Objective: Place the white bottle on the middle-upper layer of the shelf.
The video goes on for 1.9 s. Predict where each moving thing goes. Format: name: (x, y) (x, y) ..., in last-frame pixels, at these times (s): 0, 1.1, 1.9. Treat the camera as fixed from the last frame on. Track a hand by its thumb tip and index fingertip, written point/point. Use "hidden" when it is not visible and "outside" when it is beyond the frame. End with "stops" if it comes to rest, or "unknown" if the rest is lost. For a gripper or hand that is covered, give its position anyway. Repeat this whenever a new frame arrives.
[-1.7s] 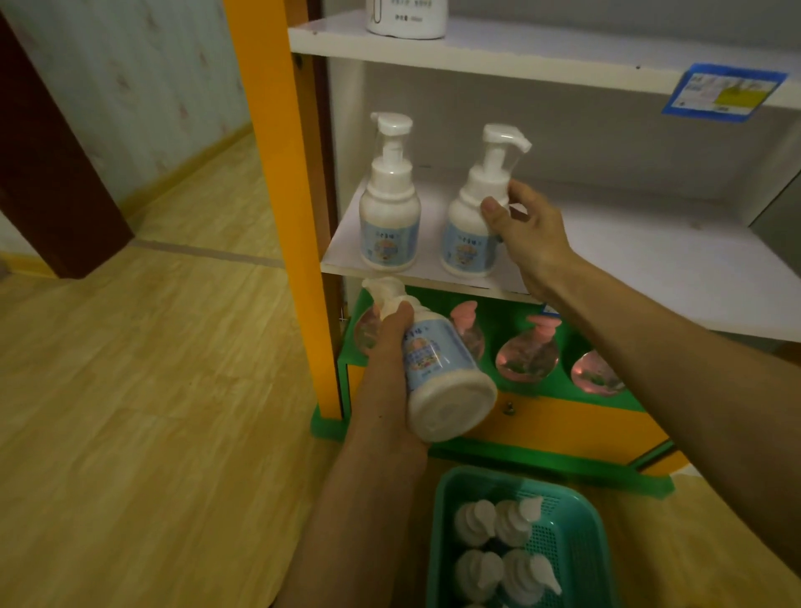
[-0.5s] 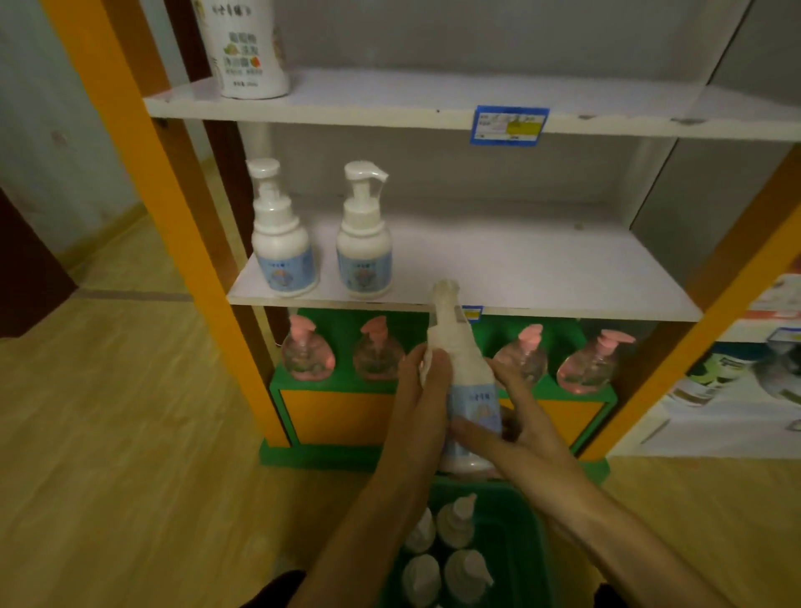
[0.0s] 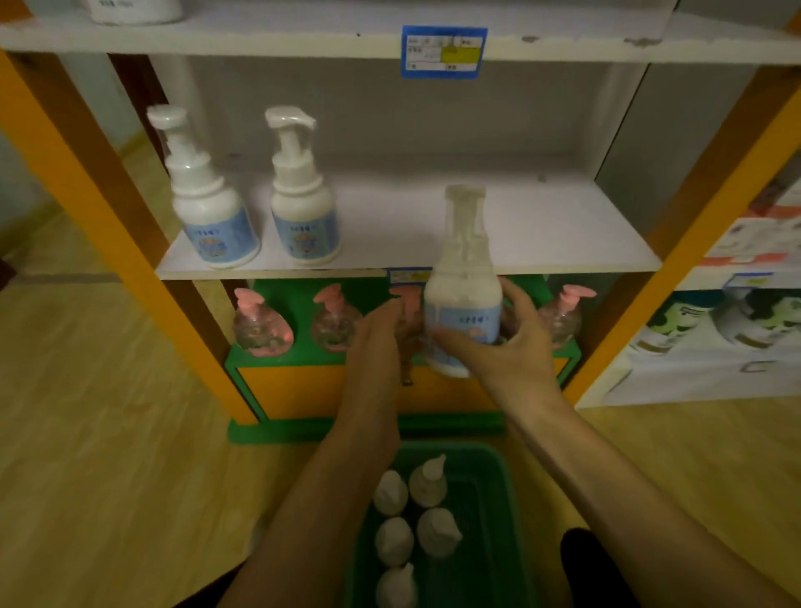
white pump bottle with blue label: (463, 291) (407, 197) (404, 199)
left hand: (407, 305)/(421, 299) (371, 301)/(386, 303) (374, 311)/(389, 315)
right hand: (431, 331)/(476, 280) (381, 232)/(430, 192) (391, 253)/(439, 197)

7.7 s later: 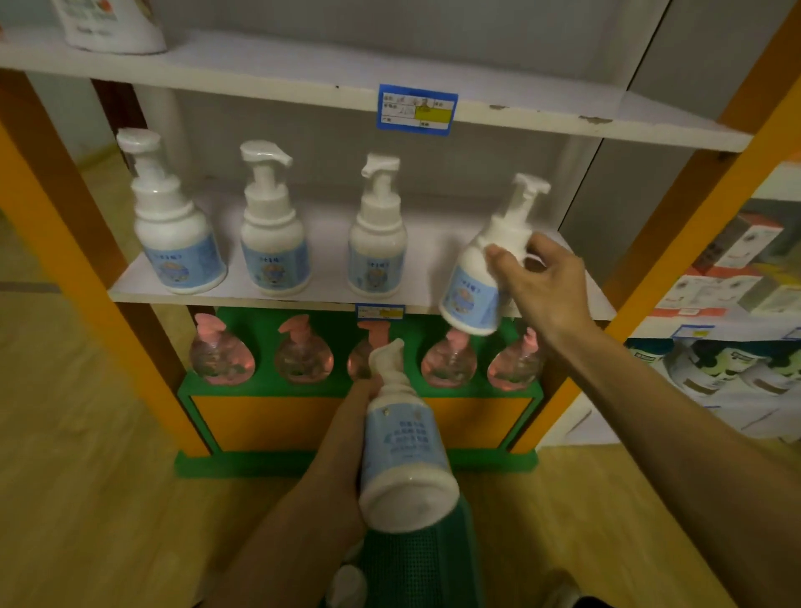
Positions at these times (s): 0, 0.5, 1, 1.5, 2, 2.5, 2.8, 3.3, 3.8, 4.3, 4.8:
white pump bottle with blue label: (489, 270) (479, 246) (473, 244) stops
white pump bottle with blue label: hidden hidden (413, 432) (423, 425) (473, 394) (511, 393) (561, 331) (567, 254) stops
right hand: (492, 248)/(498, 236) (469, 229)/(485, 215) (469, 243)/(510, 222) (460, 404)/(431, 421) (472, 398)/(470, 377) (541, 380)/(485, 380) (557, 331)/(546, 328) (548, 272)/(571, 246) (527, 291)/(579, 263) (542, 301)/(585, 268) (472, 466)/(472, 452)

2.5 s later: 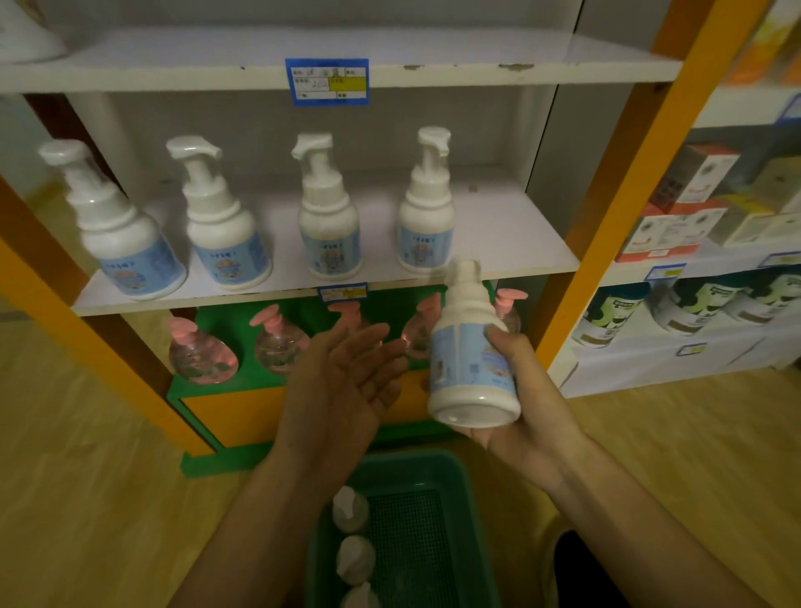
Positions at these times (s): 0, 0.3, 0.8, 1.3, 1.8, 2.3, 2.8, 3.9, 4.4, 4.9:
white pump bottle with blue label: (471, 353) (513, 288) (519, 209) (521, 206) (524, 207) (513, 223) stops
white pump bottle with fruit print: (359, 598) (359, 598) (359, 598) (359, 598) (359, 598) (359, 598) (359, 598) (387, 552) (460, 444) (488, 411)
white pump bottle with fruit print: hidden hidden hidden hidden hidden outside outside outside (327, 558) (364, 439)
left hand: (356, 323)/(396, 329) (376, 323)/(409, 330) (416, 325)/(433, 325) (434, 337)/(453, 340) (426, 341)/(443, 345) (347, 452)/(352, 460) outside outside/(361, 601) (316, 414)/(349, 427) (351, 365)/(373, 378)
right hand: (483, 336)/(440, 344) (496, 286)/(498, 286) (502, 231)/(523, 201) (487, 253)/(536, 218) (502, 261)/(542, 222) (447, 428)/(446, 416) outside/(367, 568) (382, 531)/(389, 506) (482, 341)/(449, 347) (490, 316)/(475, 342)

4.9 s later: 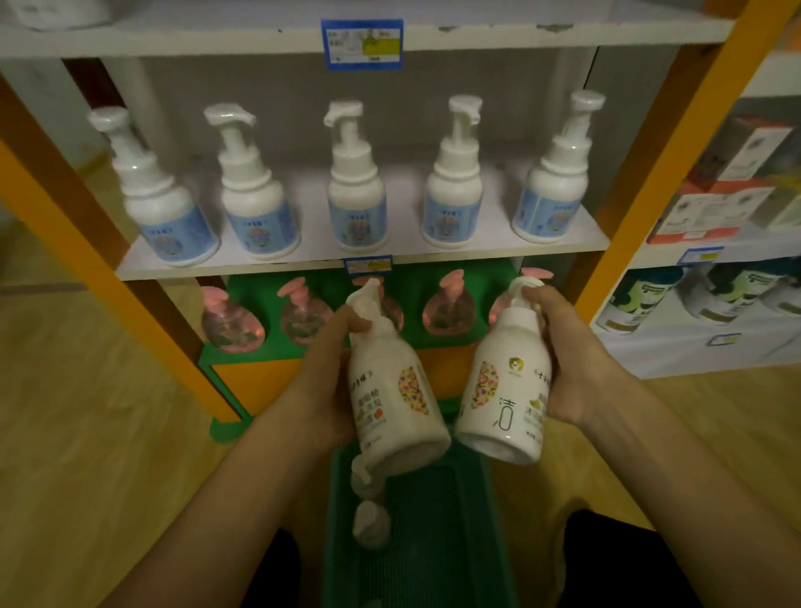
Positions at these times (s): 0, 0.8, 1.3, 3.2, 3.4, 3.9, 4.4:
white pump bottle with fruit print: (509, 382) (503, 369) (504, 374) outside outside outside outside
white pump bottle with fruit print: (392, 391) (401, 374) (401, 363) outside outside outside outside
left hand: (377, 330)/(397, 345) (390, 316)/(413, 353) (392, 324)/(411, 342) outside outside outside/(63, 54) outside/(85, 44)
right hand: (516, 287)/(499, 315) (514, 280)/(491, 316) (500, 285)/(483, 321) outside outside outside outside

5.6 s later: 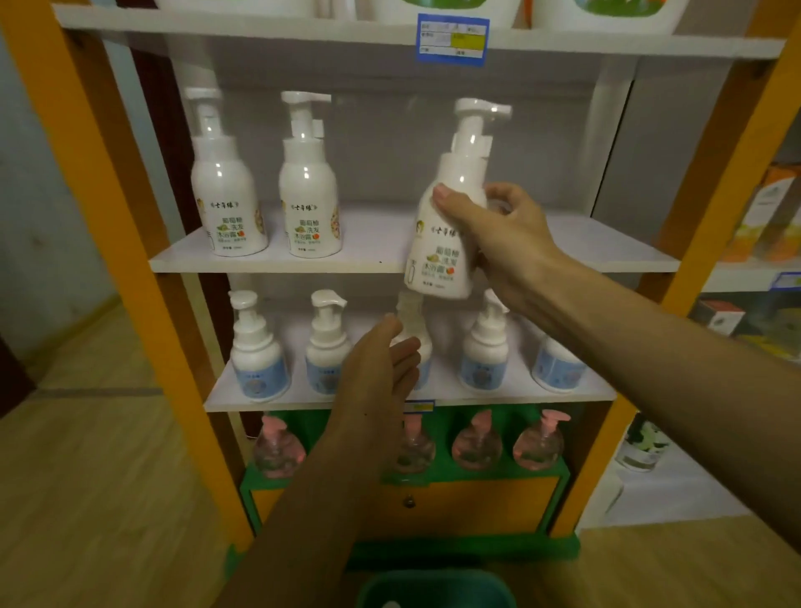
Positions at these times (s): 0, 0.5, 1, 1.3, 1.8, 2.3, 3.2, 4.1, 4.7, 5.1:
white pump bottle with fruit print: (451, 216) (401, 177) (401, 187) (401, 187) hidden hidden hidden (399, 193) stops
white pump bottle with fruit print: hidden hidden hidden outside outside outside (419, 607) (512, 552) (526, 531) (545, 517)
white pump bottle with fruit print: hidden hidden hidden hidden outside outside outside (442, 564) (469, 508) (461, 506)
left hand: (399, 318)/(404, 323) (362, 347)/(373, 340) (364, 354)/(374, 347) (377, 361)/(389, 355) (361, 577)/(371, 584) outside outside (427, 531)/(440, 521) (464, 492)/(470, 483) (449, 474)/(455, 461)
right hand: (437, 191)/(468, 190) (377, 160)/(412, 153) (385, 172)/(411, 163) (392, 177)/(434, 159) (419, 508)/(417, 493) outside/(406, 594) outside/(428, 594) (514, 489)/(485, 495) (522, 484)/(492, 490) (543, 466)/(519, 455)

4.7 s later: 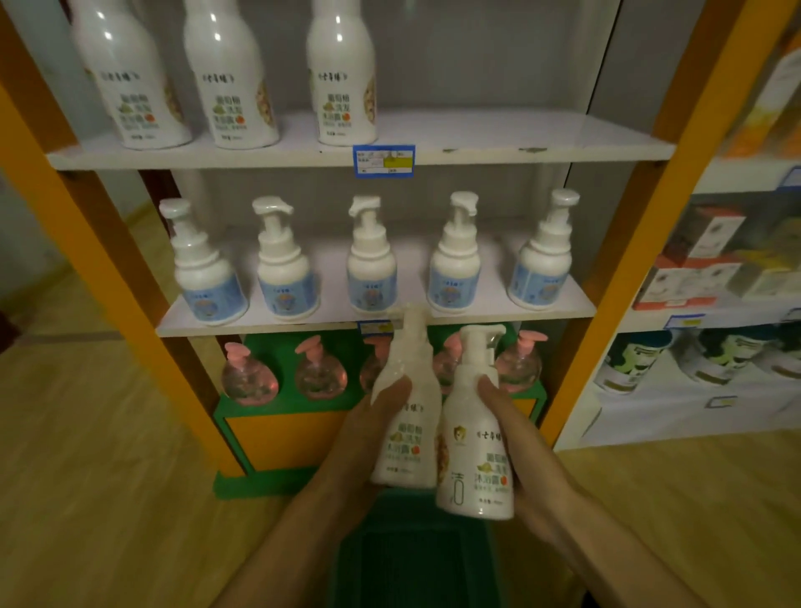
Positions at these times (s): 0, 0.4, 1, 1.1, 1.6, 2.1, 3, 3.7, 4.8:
white pump bottle with fruit print: (476, 432) (492, 413) outside (479, 19) (450, 57) (446, 52) (453, 55) stops
white pump bottle with fruit print: (408, 407) (394, 401) (405, 204) (396, 180) (364, 159) (390, 165) (653, 71) (586, 42) (571, 31)
left hand: (409, 395)/(425, 392) (388, 374)/(407, 369) (392, 191)/(428, 206) (389, 170)/(425, 186) (362, 144)/(402, 167) (377, 138)/(410, 160) (580, 85)/(584, 126) (486, 130)/(492, 133) (349, 237)/(358, 239)
right hand: (477, 389)/(450, 400) (493, 363)/(476, 360) outside outside (446, 3)/(456, 16) (462, 3)/(507, 15) (650, 57)/(636, 70) (579, 41)/(610, 15) (472, 147)/(488, 119)

